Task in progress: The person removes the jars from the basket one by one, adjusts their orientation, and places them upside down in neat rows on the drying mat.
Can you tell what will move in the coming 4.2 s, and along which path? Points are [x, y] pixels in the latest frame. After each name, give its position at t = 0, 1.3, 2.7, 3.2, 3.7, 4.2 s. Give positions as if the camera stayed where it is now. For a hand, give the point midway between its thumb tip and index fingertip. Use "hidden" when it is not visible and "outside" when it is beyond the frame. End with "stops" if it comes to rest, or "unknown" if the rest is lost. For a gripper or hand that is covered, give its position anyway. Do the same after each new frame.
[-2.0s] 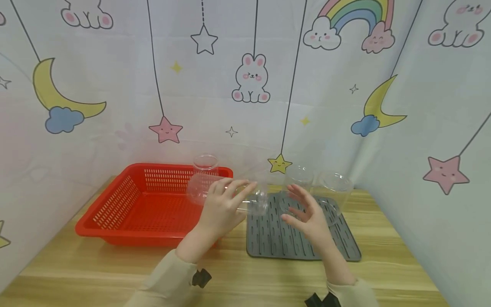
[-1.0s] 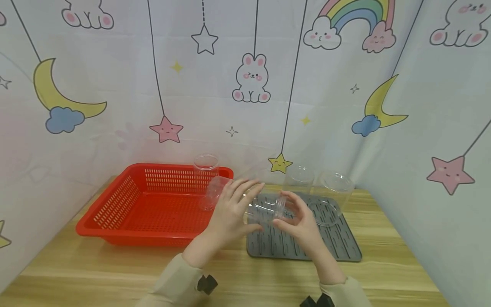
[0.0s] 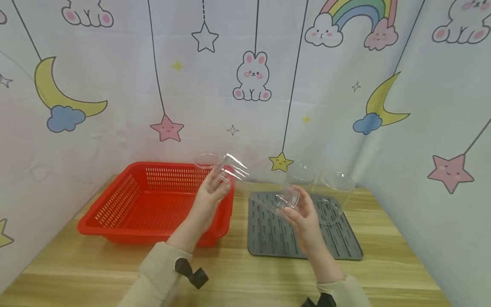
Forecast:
slim clear plastic jar: [257, 186] [249, 191] [266, 178] [268, 183] [272, 185] [272, 186]
left hand: [220, 174] [222, 169] [257, 163] [262, 168] [267, 171] [267, 172]
right hand: [282, 196] [273, 201] [361, 188] [357, 210] [351, 222] [348, 224]

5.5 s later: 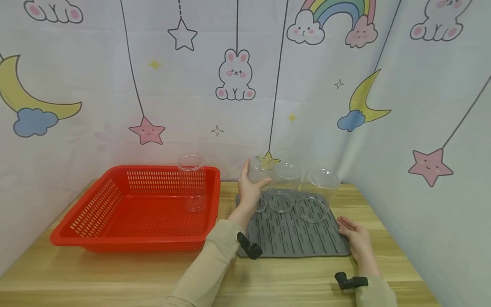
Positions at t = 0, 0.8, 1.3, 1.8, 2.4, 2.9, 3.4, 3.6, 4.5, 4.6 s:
left hand: [255, 168] [254, 167] [253, 168] [253, 169] [242, 162] [209, 152] [179, 155] [178, 161] [189, 172] [190, 172]

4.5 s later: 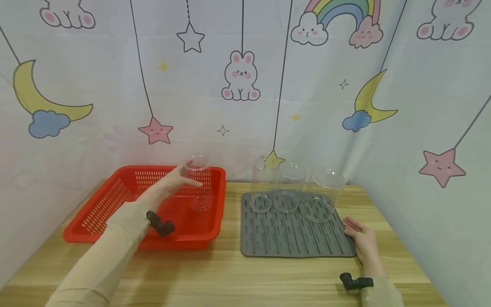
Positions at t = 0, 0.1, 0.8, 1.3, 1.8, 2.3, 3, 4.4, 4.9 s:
wide clear plastic jar: [199, 183] [199, 183] [197, 184] [193, 176] [203, 177] [221, 176] [236, 184] [245, 200] [267, 191]
left hand: [195, 171] [196, 172] [195, 172] [191, 164] [200, 162] [220, 164] [249, 183] [261, 202] [229, 174]
right hand: [340, 222] [339, 222] [340, 222] [340, 219] [356, 200] [359, 187] [320, 183] [275, 200] [295, 191]

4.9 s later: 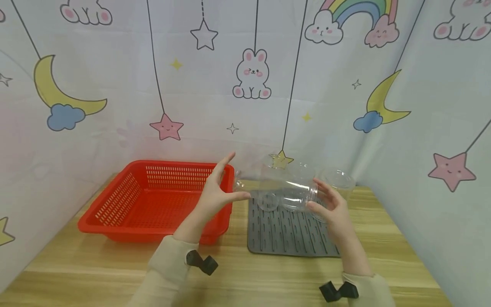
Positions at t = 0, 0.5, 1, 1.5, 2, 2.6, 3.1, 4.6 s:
wide clear plastic jar: [277, 189] [276, 182] [262, 186] [259, 189] [268, 187] [296, 197] [322, 208] [349, 221]
left hand: [240, 172] [234, 172] [231, 174] [235, 172] [247, 169] [287, 184] [313, 194] [345, 209]
right hand: [305, 190] [303, 189] [286, 195] [286, 196] [309, 191] [359, 194] [356, 209] [348, 222]

